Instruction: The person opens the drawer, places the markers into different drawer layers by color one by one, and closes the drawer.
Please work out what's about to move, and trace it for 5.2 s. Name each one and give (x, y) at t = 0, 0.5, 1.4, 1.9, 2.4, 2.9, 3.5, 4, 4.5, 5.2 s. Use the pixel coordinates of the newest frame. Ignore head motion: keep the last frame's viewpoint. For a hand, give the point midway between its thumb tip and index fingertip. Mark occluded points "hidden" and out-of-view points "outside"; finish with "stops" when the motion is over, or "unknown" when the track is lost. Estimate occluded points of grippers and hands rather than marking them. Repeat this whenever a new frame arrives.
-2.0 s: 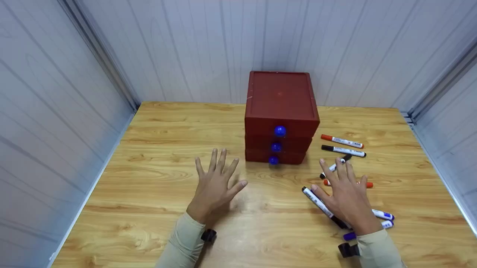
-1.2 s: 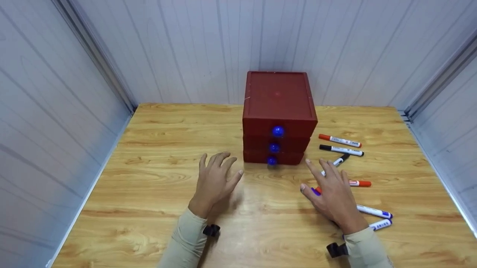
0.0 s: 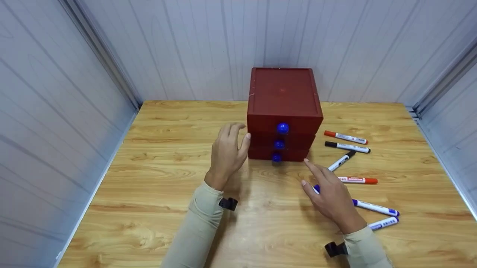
dark red drawer with blue knob: (277, 154) (277, 154) (277, 154) (277, 154) (279, 156) (280, 156) (280, 155) (280, 157) (280, 160) (280, 166)
left hand: (245, 128) (254, 108) (259, 113) stops
right hand: (300, 169) (301, 168) (283, 164) (272, 161) (271, 160) (272, 159) (272, 159) (273, 163) (273, 167) (272, 178)

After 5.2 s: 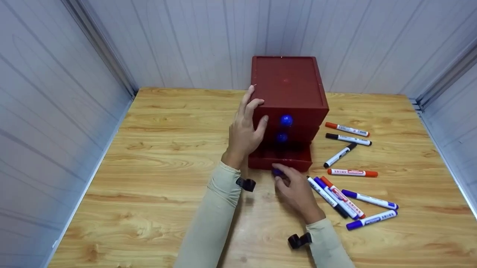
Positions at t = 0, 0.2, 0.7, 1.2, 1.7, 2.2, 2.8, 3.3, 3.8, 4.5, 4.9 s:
dark red drawer with blue knob: (280, 158) (280, 158) (280, 162) (280, 166) (280, 167) (279, 168) (279, 170) stops
right hand: (271, 170) (272, 172) (271, 180) (272, 187) (271, 190) (270, 192) (270, 199) (271, 203) (273, 204) (308, 195) (317, 196)

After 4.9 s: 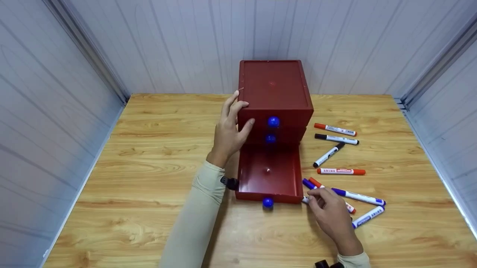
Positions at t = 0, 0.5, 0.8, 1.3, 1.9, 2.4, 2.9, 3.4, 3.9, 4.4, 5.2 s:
white marker with black cap: (327, 210) (326, 209) (325, 207) (321, 191) (312, 172) (309, 168) (303, 165) (282, 169) (277, 175) (277, 180) (274, 185)
right hand: (307, 195) (306, 199) (311, 197) (314, 180) (307, 162) (304, 157) (299, 155) (278, 160) (270, 165) (266, 172) (263, 182)

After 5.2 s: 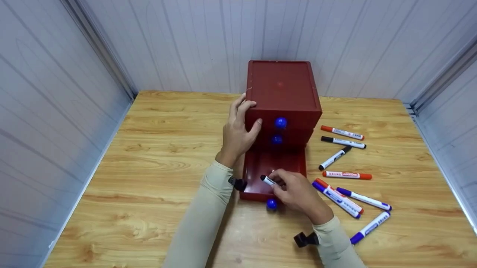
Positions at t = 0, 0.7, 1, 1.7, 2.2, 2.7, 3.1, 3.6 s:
right hand: (268, 183) (263, 181) (261, 183) (261, 183) (269, 174) (294, 162) (309, 156) (325, 157)

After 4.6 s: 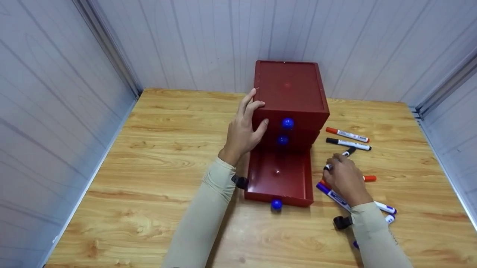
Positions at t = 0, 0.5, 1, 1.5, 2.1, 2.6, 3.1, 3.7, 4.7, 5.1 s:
white marker with black cap: (340, 159) (342, 158) (343, 158) (342, 158) (337, 160) (330, 163) (318, 165) (305, 168) (286, 173) (283, 177)
right hand: (323, 165) (321, 166) (327, 163) (332, 161) (334, 160) (333, 161) (321, 160) (304, 161) (268, 170) (266, 175)

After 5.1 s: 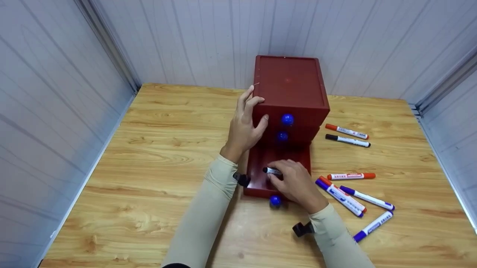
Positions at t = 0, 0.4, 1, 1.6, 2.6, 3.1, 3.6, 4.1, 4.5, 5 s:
white marker with black cap: (282, 173) (283, 175) (281, 182) stops
right hand: (265, 171) (265, 173) (267, 170) (268, 170) (290, 162) (308, 158) (322, 154) (327, 148) (334, 143) (336, 140)

